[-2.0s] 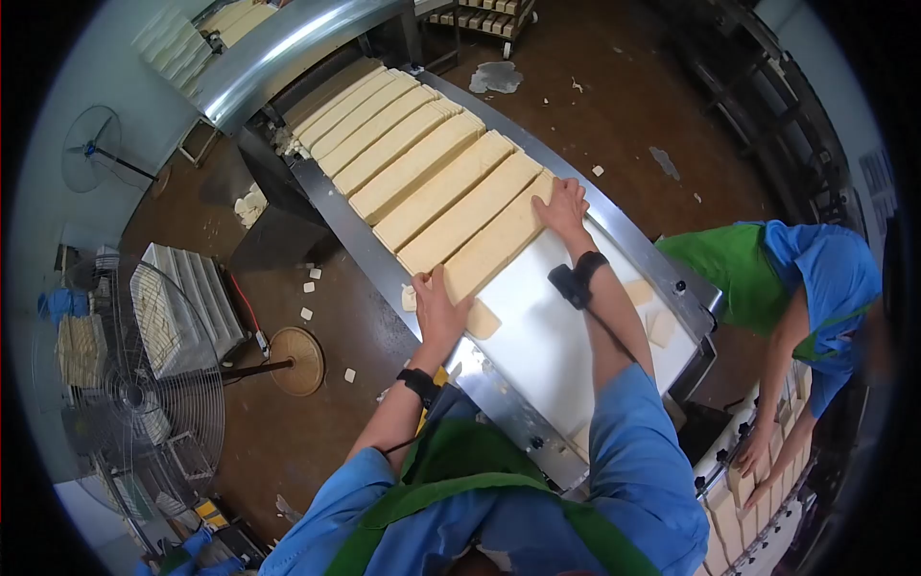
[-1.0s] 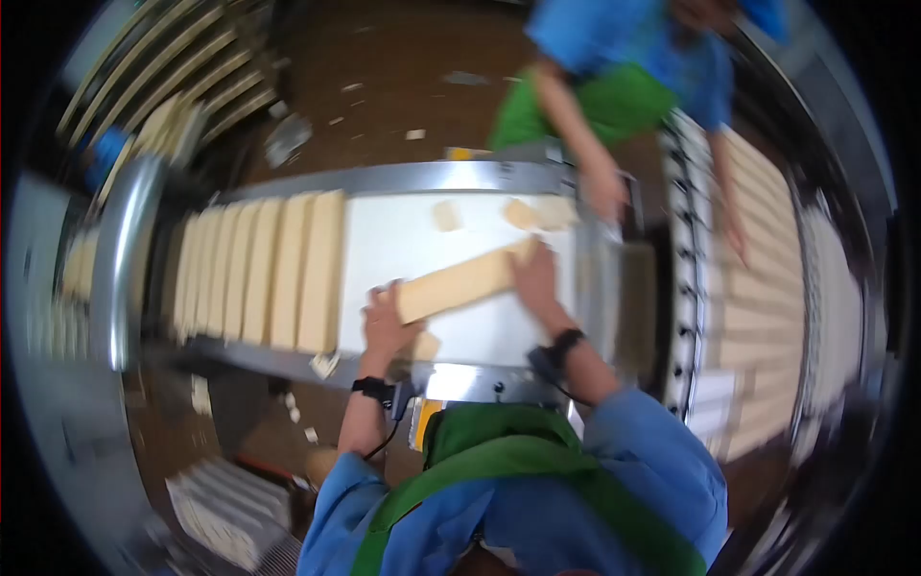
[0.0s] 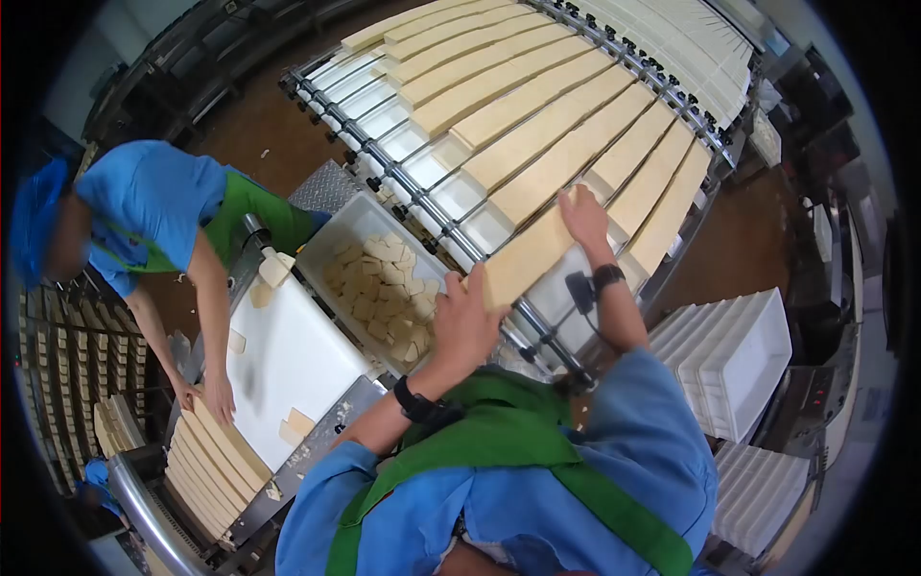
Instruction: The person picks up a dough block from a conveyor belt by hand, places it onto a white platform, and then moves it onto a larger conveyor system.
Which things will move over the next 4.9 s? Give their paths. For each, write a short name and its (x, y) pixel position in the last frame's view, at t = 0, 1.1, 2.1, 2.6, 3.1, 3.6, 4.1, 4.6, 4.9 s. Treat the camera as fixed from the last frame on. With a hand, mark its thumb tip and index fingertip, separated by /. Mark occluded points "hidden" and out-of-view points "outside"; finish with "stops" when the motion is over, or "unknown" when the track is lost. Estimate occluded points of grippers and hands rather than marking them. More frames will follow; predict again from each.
long pale dough block: (532, 251) (547, 239) (564, 215) (578, 192) stops
long pale dough block: (216, 455) (216, 455) (216, 455) (216, 455) (239, 426) (237, 420) (265, 379) (384, 303) (555, 290)
left hand: (501, 311)/(480, 266) (489, 282)/(495, 242) (385, 355)/(369, 337) (273, 457)/(259, 472) (257, 465)/(243, 479) (257, 459)/(238, 469) (275, 429)/(243, 420) (353, 363)/(323, 333) (516, 366)/(499, 311)
right hand: (560, 190)/(578, 187) (511, 280)/(509, 244) (508, 280)/(493, 269) (309, 329)/(286, 326) (203, 409)/(191, 394) (207, 396)/(200, 377) (258, 339)/(262, 311) (440, 243)/(464, 220) (611, 223)/(620, 218)

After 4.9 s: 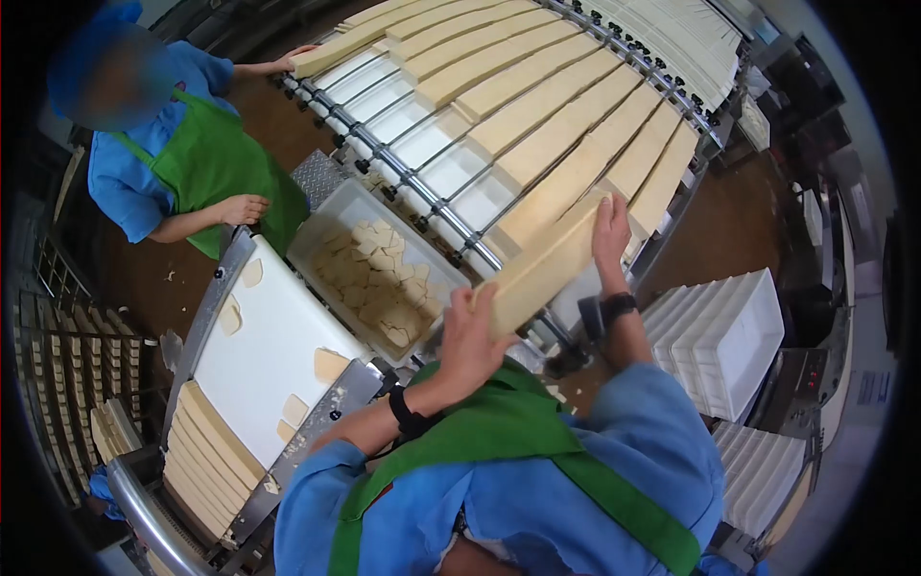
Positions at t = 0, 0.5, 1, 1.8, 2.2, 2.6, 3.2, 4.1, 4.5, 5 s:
long pale dough block: (547, 262) (579, 238) (573, 244) (571, 239) (562, 240) (562, 242) (608, 214) stops
long pale dough block: (212, 446) (212, 446) (212, 446) (212, 446) (212, 446) (212, 446) (212, 446) (229, 420) stops
small dough slice: hidden (530, 290) (533, 294) (395, 305) hidden hidden hidden hidden hidden hidden
left hand: (510, 340)/(491, 285) (537, 280)/(515, 249) (527, 289)/(521, 250) (387, 312)/(377, 288) (382, 325)/(363, 300) (357, 358)/(347, 335) (271, 467)/(264, 478) (252, 457)/(238, 472) stops
right hand: (600, 198)/(608, 193) (573, 232)/(591, 210) (538, 288)/(546, 249) (532, 288)/(525, 250) (532, 288)/(535, 246) (531, 280)/(543, 243) (254, 419)/(226, 416) (191, 402)/(180, 377) (194, 402)/(183, 389) (196, 403)/(185, 385)

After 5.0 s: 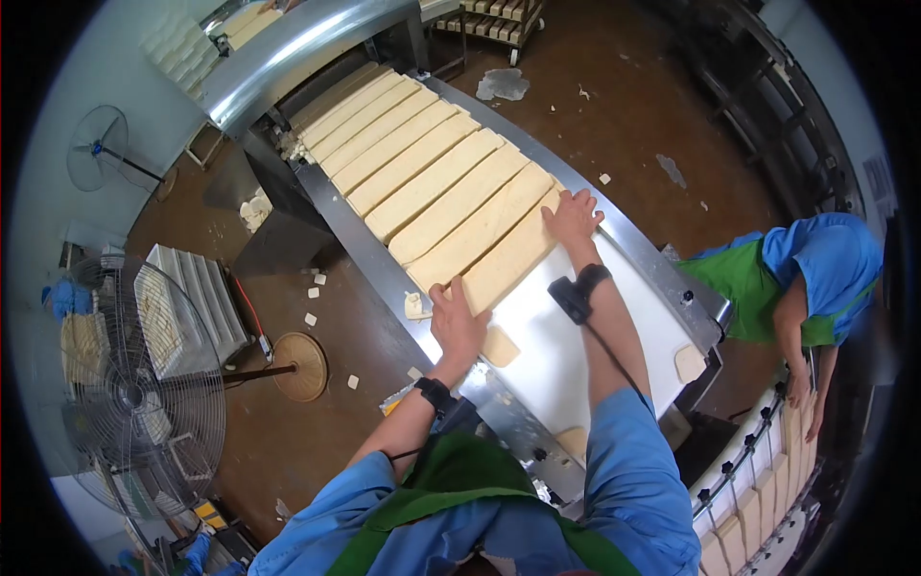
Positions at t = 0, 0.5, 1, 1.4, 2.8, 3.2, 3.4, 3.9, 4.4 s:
long pale dough block: (509, 255) (597, 343) (643, 434) outside outside outside outside outside outside
left hand: (486, 315)/(457, 279) (530, 359)/(540, 312) (573, 407)/(602, 374) (619, 572)/(657, 568) outside outside outside outside (585, 461)/(602, 444)
right hand: (544, 212)/(567, 196) (648, 338)/(670, 340) (667, 432)/(683, 440) outside outside outside outside outside outside

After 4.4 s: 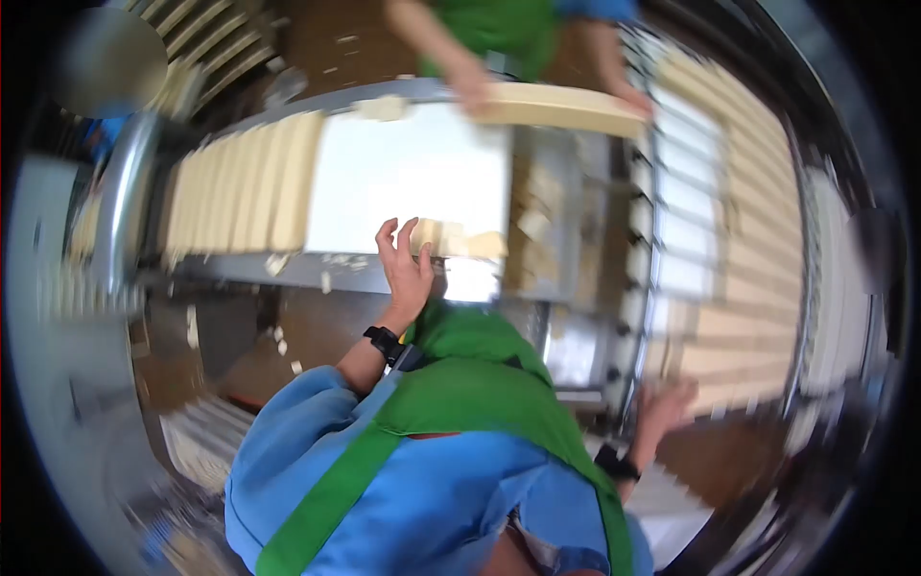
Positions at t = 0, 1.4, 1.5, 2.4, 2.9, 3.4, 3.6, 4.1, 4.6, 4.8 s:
long pale dough block: (292, 180) (376, 174) (390, 178) (676, 181) (690, 192) (714, 196) (706, 194) (709, 198) (717, 203) (717, 203)
left hand: (424, 244)/(411, 218) (334, 227)/(316, 194) (346, 228)/(325, 190) (634, 180)/(652, 141) (669, 191)/(681, 150) (682, 178)/(680, 146) (666, 171)/(670, 144) (578, 190)/(576, 164) (366, 223)/(351, 205) (296, 249)/(267, 251)
right hand: (649, 391)/(688, 377) (401, 128)/(419, 113) (422, 137)/(445, 119) (729, 187)/(736, 193) (718, 193)/(732, 207) (683, 181)/(704, 173) (673, 182)/(694, 164) (665, 183)/(666, 164) (622, 136)/(634, 110) (394, 130)/(386, 111)

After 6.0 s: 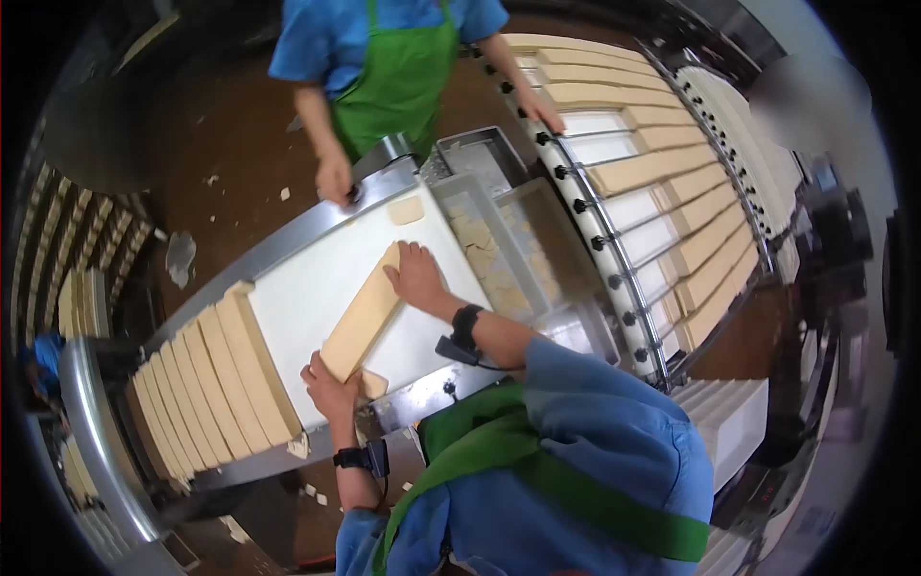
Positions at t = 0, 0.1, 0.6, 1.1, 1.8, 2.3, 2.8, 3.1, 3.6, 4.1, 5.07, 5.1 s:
long pale dough block: (364, 312) (385, 309) (619, 221) (643, 205) (663, 197) (657, 198) (662, 192) stops
long pale dough block: (232, 377) (232, 377) (232, 377) (232, 377) (232, 377) (232, 377) (232, 377) (232, 377) (271, 355) (298, 332) (622, 242) (632, 240)
small dough slice: hidden hidden hidden hidden (615, 202) (573, 221) hidden hidden hidden hidden hidden hidden
left hand: (357, 374)/(318, 352) (365, 368)/(329, 346) (580, 257)/(580, 214) (633, 226)/(626, 188) (620, 211)/(607, 187) (563, 225)/(563, 202) (479, 288)/(469, 269) (322, 414)/(298, 435) (302, 408)/(272, 423) (315, 396)/(279, 398) (584, 282)/(582, 240) (601, 280)/(600, 237)
right hand: (386, 270)/(401, 245) (409, 266)/(426, 242) (659, 193)/(664, 192) (648, 185)/(659, 192) (634, 209)/(644, 191) (615, 222)/(607, 201) (603, 214)/(599, 199) (388, 271)/(367, 254) (244, 310)/(235, 287) (284, 283)/(282, 256) (664, 211)/(668, 208) (673, 211)/(676, 210)

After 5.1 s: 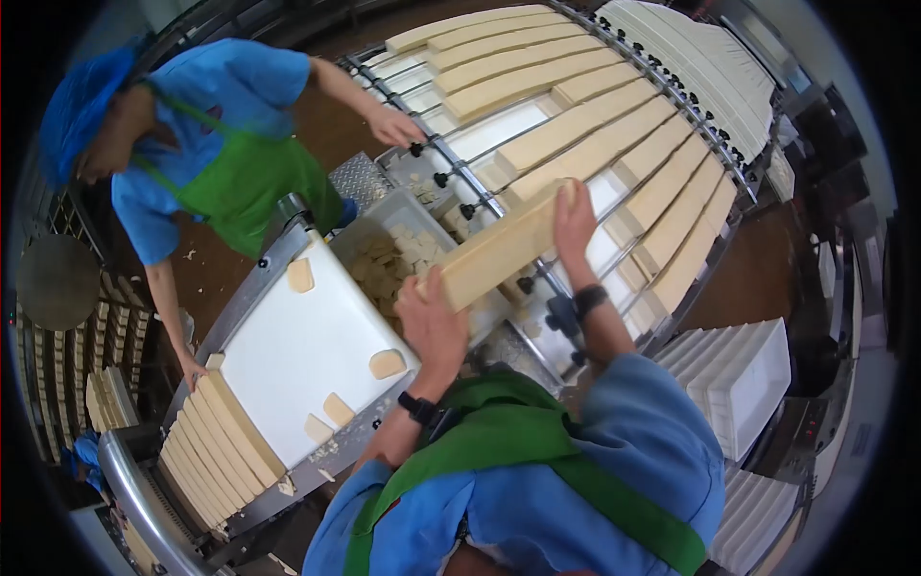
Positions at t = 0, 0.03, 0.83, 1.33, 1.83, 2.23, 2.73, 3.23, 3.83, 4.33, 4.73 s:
long pale dough block: (504, 248) (519, 241) (592, 198) (580, 199) hidden hidden hidden hidden hidden hidden hidden
long pale dough block: (230, 436) (230, 436) (230, 436) (230, 436) (230, 436) (237, 430) (239, 427) (278, 388) (465, 299) (582, 270) (601, 258)
small dough slice: hidden hidden (537, 230) (400, 282) hidden hidden hidden hidden hidden hidden hidden
left hand: (459, 310)/(435, 269) (480, 302)/(458, 259) (541, 236)/(527, 204) (399, 305)/(377, 284) (284, 468)/(270, 485) (270, 467)/(250, 478) (268, 461)/(249, 474) (288, 439)/(256, 428) (421, 362)/(395, 322) (556, 305)/(547, 272) (577, 285)/(562, 253)
right hand: (560, 189)/(570, 181) (577, 184)/(585, 178) (544, 240)/(555, 205) (522, 236)/(528, 197) (265, 407)/(246, 400) (215, 402)/(202, 386) (213, 398)/(209, 380) (269, 353)/(271, 324) (530, 244)/(548, 230) (604, 222)/(620, 222) (623, 224)/(642, 212)

